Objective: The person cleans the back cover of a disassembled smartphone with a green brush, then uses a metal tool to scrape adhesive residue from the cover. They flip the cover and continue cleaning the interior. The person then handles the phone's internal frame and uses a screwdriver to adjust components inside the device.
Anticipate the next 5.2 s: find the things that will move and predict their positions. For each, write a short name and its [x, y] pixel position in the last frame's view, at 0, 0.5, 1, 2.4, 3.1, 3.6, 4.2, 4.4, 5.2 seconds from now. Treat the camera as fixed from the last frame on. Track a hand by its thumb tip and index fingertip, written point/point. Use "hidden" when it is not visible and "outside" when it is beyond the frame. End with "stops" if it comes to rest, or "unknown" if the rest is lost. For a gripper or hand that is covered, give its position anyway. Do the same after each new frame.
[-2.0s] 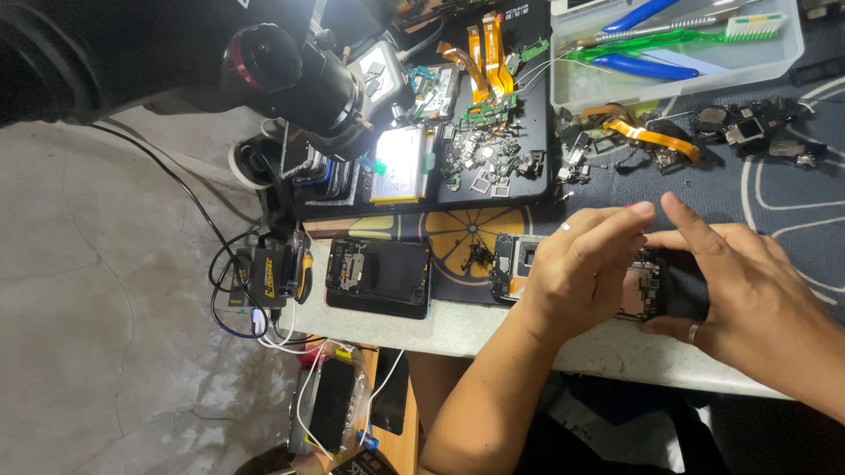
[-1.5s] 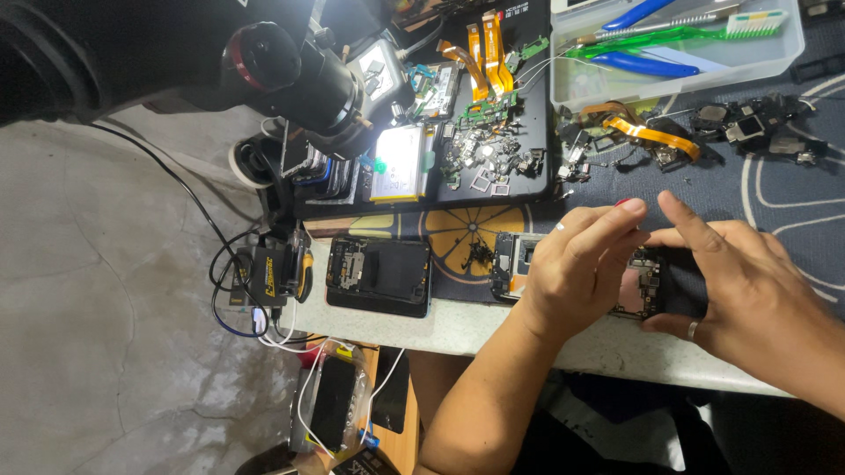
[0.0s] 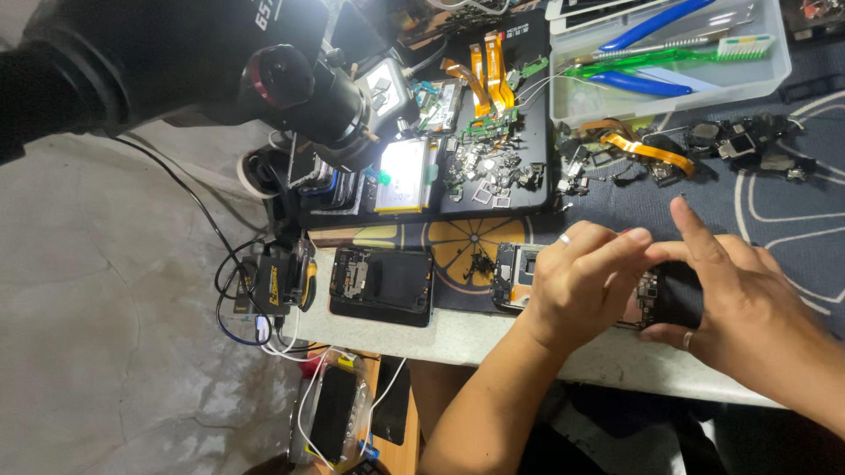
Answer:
silver screwdriver with red cap: hidden [557, 309] [599, 260] [594, 210] [595, 243] [596, 267] [598, 266] [600, 266] [567, 273]
open phone frame with copper-shielded circuit board: [523, 277] [525, 276] [523, 277] [610, 258] [619, 263] [612, 258] [612, 263] [613, 263] [603, 277]
left hand: [647, 250]/[636, 224] [633, 246]/[630, 219] [635, 250]/[632, 218] [595, 261]/[527, 244] [623, 242]/[579, 230] [619, 266]/[586, 255] [622, 271]/[592, 257] [622, 270]/[592, 256] [574, 267]/[533, 258]
right hand: [652, 341]/[684, 201] [653, 342]/[681, 201] [651, 344]/[668, 204] [690, 328]/[737, 182] [690, 326]/[728, 188] [686, 324]/[705, 194] [693, 326]/[698, 200] [694, 325]/[699, 201] [658, 336]/[626, 296]

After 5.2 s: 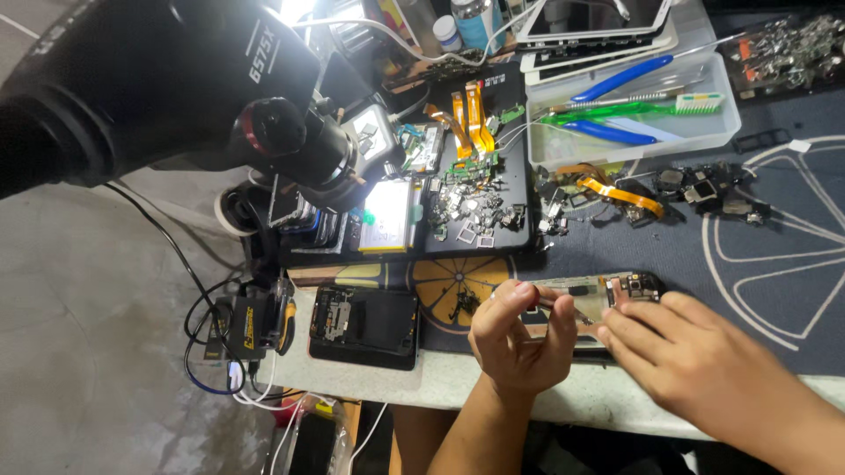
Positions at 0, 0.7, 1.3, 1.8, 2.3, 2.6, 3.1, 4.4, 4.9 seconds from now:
silver screwdriver with red cap: [554, 303] [556, 291] [552, 283] [555, 283] [558, 283] [559, 283] [560, 282] [624, 352] [643, 350]
left hand: [561, 296]/[522, 290] [568, 283]/[529, 273] [556, 276]/[517, 265] [563, 277]/[524, 263] [566, 275]/[529, 263] [569, 274]/[531, 263] [564, 278]/[529, 263] [617, 358]/[603, 360] [629, 363]/[619, 359]
right hand: [641, 360]/[609, 321] [658, 381]/[628, 330] [643, 370]/[637, 343] [648, 373]/[645, 348] [646, 382]/[629, 334] [637, 375]/[637, 343] [634, 372]/[639, 353] [657, 376]/[631, 286] [658, 375]/[630, 281]

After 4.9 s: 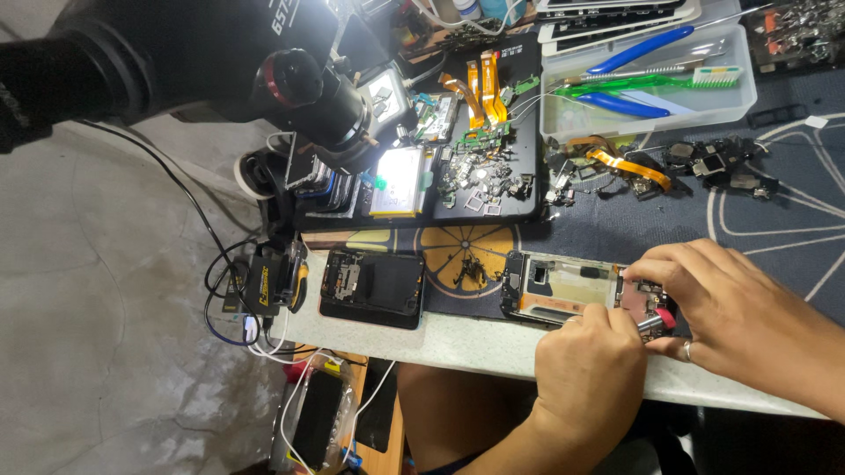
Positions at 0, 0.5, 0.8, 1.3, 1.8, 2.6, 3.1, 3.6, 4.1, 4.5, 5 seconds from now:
silver screwdriver with red cap: [639, 329] [646, 331] [648, 333] [649, 334] [639, 334] [612, 318] [584, 314] [574, 316] [574, 313] [573, 312] [567, 271]
left hand: [625, 340]/[615, 336] [629, 340]/[618, 339] [628, 342]/[619, 339] [628, 344]/[621, 341] [623, 340]/[614, 340] [618, 327]/[598, 332] [598, 318]/[578, 326] [593, 317]/[573, 330] [596, 314]/[577, 321] [594, 316]/[574, 325] [573, 291]/[577, 257]
right hand: [653, 356]/[631, 262] [657, 352]/[632, 266] [656, 352]/[631, 265] [657, 353]/[631, 263] [654, 353]/[633, 262] [650, 355]/[627, 267] [652, 352]/[627, 270] [644, 360]/[625, 278] [644, 353]/[603, 310] [646, 351]/[604, 316] [652, 357]/[607, 317]

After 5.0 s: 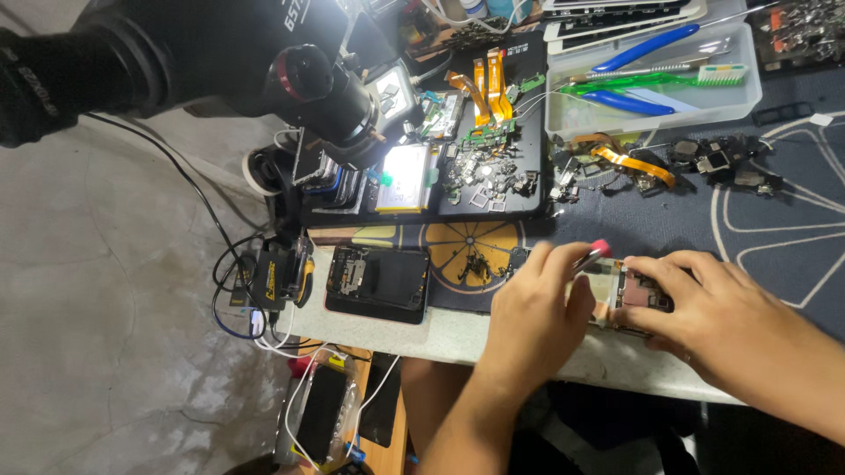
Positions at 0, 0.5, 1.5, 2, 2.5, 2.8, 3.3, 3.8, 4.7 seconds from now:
silver screwdriver with red cap: [577, 265] [695, 217] [668, 217] stops
metal craft knife: [638, 71] [638, 71] [638, 71] [619, 95] [597, 123] [582, 143] [546, 324] [532, 327] [552, 357]
left hand: [585, 283]/[589, 249] [687, 223]/[706, 207] [626, 65]/[642, 58] [639, 52]/[636, 56] [666, 29]/[671, 21] [618, 151]/[600, 132] [559, 322]/[544, 311] [538, 325]/[531, 314] [576, 356]/[563, 351]
right hand: [662, 350]/[617, 311] [673, 332]/[619, 312] [677, 333]/[630, 312] [667, 323]/[612, 303] [649, 338]/[622, 306] [645, 344]/[623, 318] [656, 350]/[618, 314] [648, 355]/[611, 318] [656, 363]/[616, 278]

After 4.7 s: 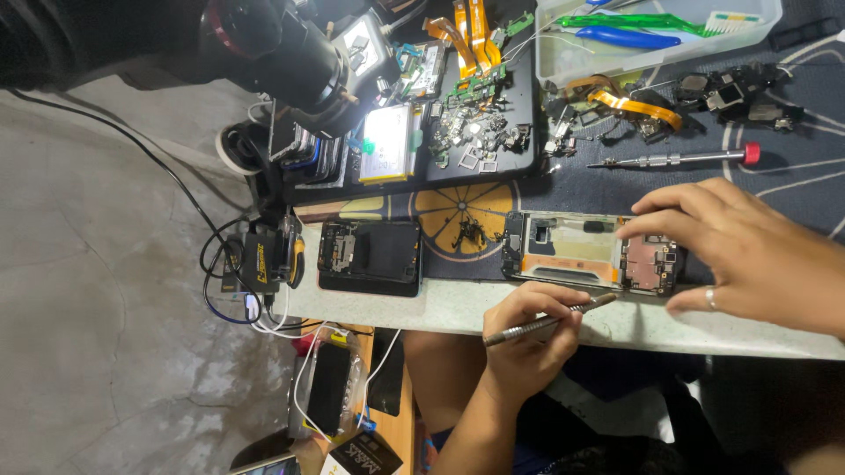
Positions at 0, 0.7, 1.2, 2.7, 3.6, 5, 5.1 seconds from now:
metal craft knife: [552, 318] [560, 315] [582, 346] [617, 373] [603, 363] [530, 265] [524, 245]
left hand: [578, 316]/[564, 312] [588, 312]/[577, 308] [611, 333]/[592, 337] [629, 355]/[620, 371] [625, 354]/[608, 358] [543, 271]/[517, 261] [530, 245]/[483, 214]
right hand: [665, 316]/[620, 229] [666, 305]/[627, 213] [668, 304]/[629, 211] [663, 306]/[637, 204] [667, 302]/[638, 210] [670, 303]/[633, 214] [670, 306]/[642, 207]

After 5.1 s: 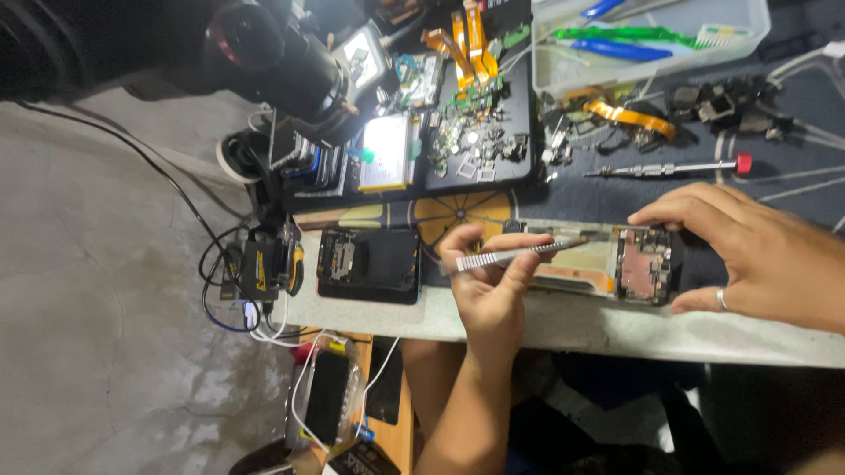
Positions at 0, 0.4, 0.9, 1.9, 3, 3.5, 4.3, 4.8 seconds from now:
metal craft knife: [524, 253] [546, 235] [549, 241] [548, 234] [539, 252] [540, 253] [540, 253] [528, 250]
left hand: [530, 253]/[483, 223] [553, 243]/[462, 200] [553, 244]/[466, 205] [555, 236]/[474, 194] [572, 252]/[571, 243] [572, 256]/[572, 247] [570, 256]/[572, 248] [562, 255]/[556, 245]
right hand: [669, 314]/[640, 217] [660, 314]/[639, 205] [659, 312]/[637, 208] [669, 315]/[626, 236] [671, 311]/[623, 219] [669, 312]/[621, 218] [669, 311]/[623, 219] [667, 312]/[630, 210]

